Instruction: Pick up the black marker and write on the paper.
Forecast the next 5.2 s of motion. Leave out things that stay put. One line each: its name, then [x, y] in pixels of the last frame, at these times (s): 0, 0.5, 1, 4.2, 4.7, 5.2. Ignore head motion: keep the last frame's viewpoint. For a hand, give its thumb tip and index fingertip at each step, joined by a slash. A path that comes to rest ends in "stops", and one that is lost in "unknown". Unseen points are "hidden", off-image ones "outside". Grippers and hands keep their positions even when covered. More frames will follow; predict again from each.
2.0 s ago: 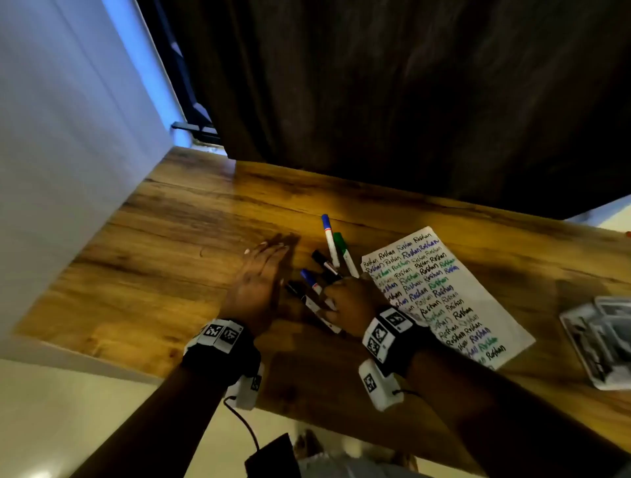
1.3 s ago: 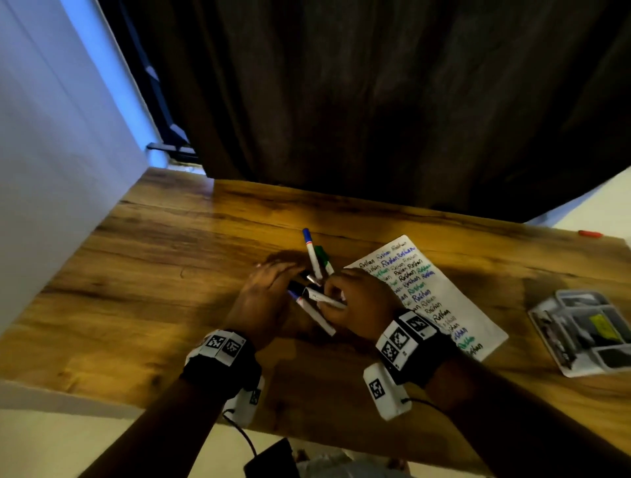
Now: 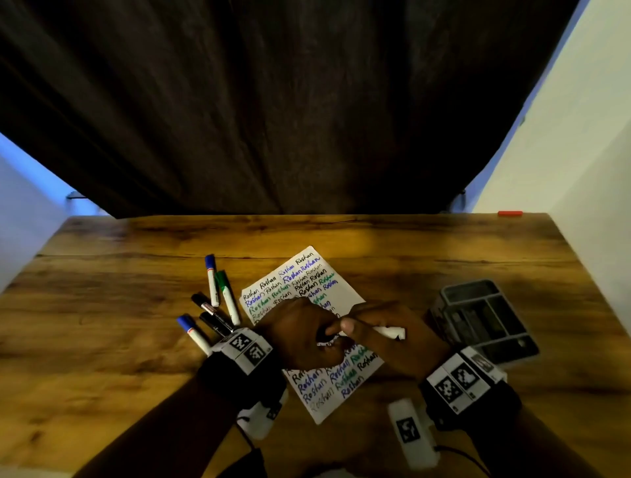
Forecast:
white marker with black cap: [367, 334] [363, 326] [378, 295] hidden hidden [370, 282]
left hand: [340, 341]/[324, 341] [353, 325]/[312, 321] [306, 285]/[299, 280] [317, 311]/[316, 278] stops
right hand: [343, 319]/[330, 325] [344, 319]/[336, 320] [366, 282]/[358, 278] unknown

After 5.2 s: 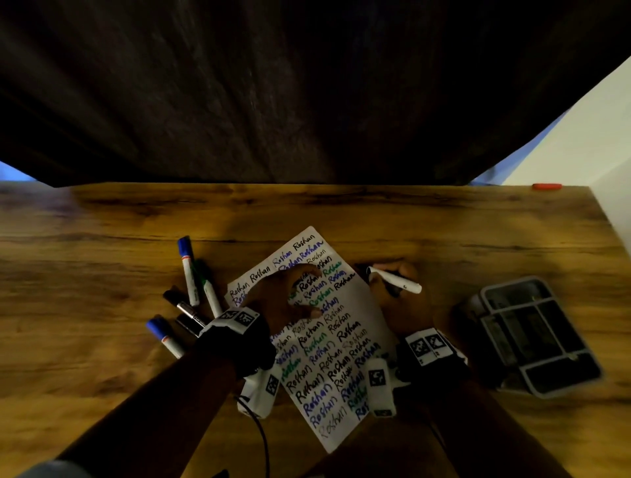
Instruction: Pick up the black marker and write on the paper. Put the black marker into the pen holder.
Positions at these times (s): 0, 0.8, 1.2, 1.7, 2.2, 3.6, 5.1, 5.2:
white marker with black cap: [390, 278] [371, 275] [364, 290] [381, 296] [393, 310] [556, 281] [545, 283] [545, 283]
left hand: [325, 312]/[322, 272] [337, 305]/[315, 242] [346, 318]/[328, 252] [347, 304]/[345, 275] [368, 303]/[366, 299] [476, 286]/[474, 265] [204, 305]/[198, 301] [176, 314]/[171, 304]
right hand: [373, 277]/[378, 272] [357, 278]/[351, 281] [349, 300]/[343, 301] [355, 304]/[356, 317] [420, 306]/[425, 280] [549, 276]/[569, 289] [262, 349]/[266, 343] [233, 365]/[235, 354]

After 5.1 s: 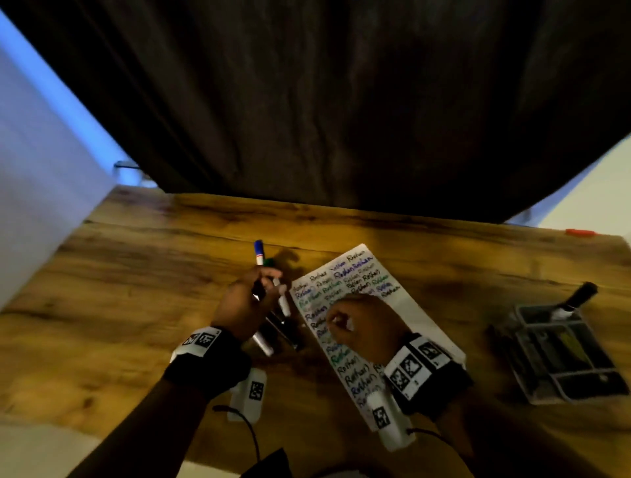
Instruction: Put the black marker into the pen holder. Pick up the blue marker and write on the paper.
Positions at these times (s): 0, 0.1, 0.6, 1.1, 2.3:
white marker with blue cap: [258, 339] [258, 339] [258, 339] [299, 302] [484, 287]
left hand: [283, 287]/[280, 282] [260, 291]/[259, 282] [222, 297]/[223, 288] [279, 305]/[288, 288] [373, 302]/[358, 297]
right hand: [327, 324]/[329, 323] [301, 337]/[301, 330] [267, 329]/[270, 328] [311, 316]/[320, 315] [463, 274]/[450, 268]

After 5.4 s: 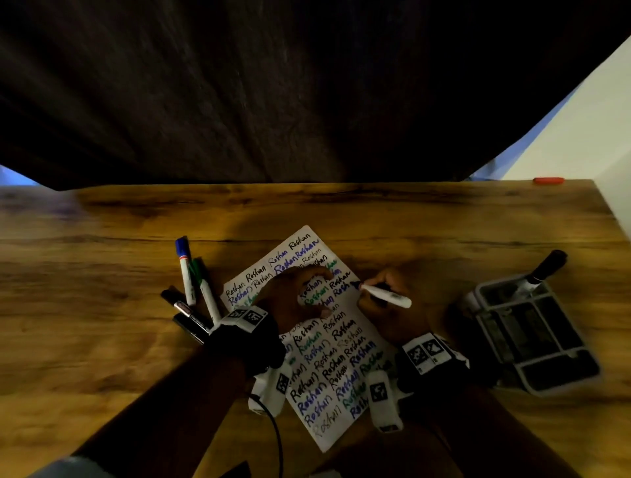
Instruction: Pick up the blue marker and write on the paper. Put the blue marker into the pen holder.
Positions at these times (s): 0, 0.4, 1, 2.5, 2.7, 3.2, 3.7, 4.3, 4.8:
white marker with blue cap: hidden [384, 295] [395, 288] [364, 288] [374, 286] [386, 285] [386, 315] [609, 300] [552, 301]
left hand: [333, 311]/[332, 274] [333, 311]/[331, 275] [332, 311]/[331, 274] [353, 319]/[353, 266] [354, 308]/[356, 270] [371, 310]/[355, 265] [388, 303]/[376, 293] [477, 314]/[478, 289] [464, 313]/[466, 293]

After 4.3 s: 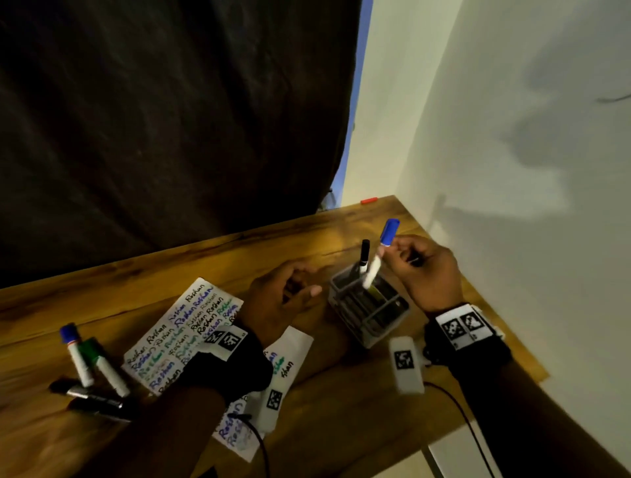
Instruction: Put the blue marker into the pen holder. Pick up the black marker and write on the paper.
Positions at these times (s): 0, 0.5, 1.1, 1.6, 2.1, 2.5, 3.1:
white marker with blue cap: [381, 253] [376, 270] stops
all-black marker: [102, 411] [102, 411] [102, 411] [102, 411] [121, 400] [198, 336] [256, 345]
left hand: [317, 287]/[315, 271] [314, 291]/[313, 278] [219, 315]/[216, 305] [43, 415]/[38, 404] [36, 419]/[49, 378] [171, 357]/[178, 342] [241, 368]/[242, 355]
right hand: [382, 250]/[385, 251] [373, 275]/[382, 274] [289, 277]/[290, 275] [112, 429]/[131, 406] [121, 409]/[143, 397] [197, 340]/[198, 331] [231, 334]/[235, 367]

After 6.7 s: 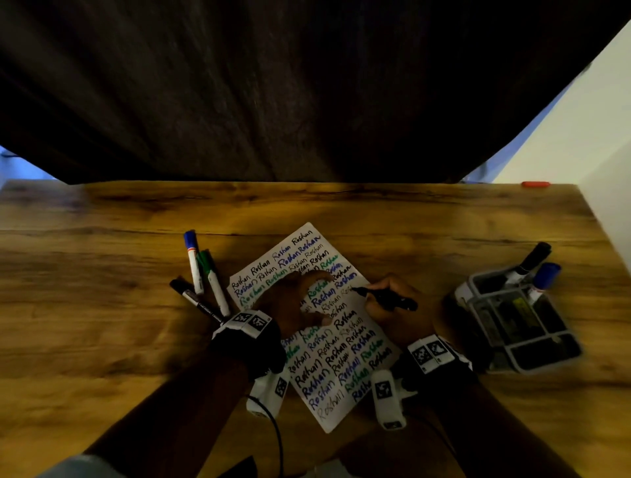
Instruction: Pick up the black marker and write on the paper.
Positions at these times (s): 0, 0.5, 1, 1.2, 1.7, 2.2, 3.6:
all-black marker: [386, 298] [388, 296] [389, 294] [389, 295] [400, 288] [398, 270] [369, 267]
left hand: [333, 318]/[333, 275] [333, 318]/[333, 274] [333, 318]/[334, 275] [333, 317]/[333, 274] [332, 318]/[333, 273] [319, 292]/[311, 247] [359, 290]/[362, 253]

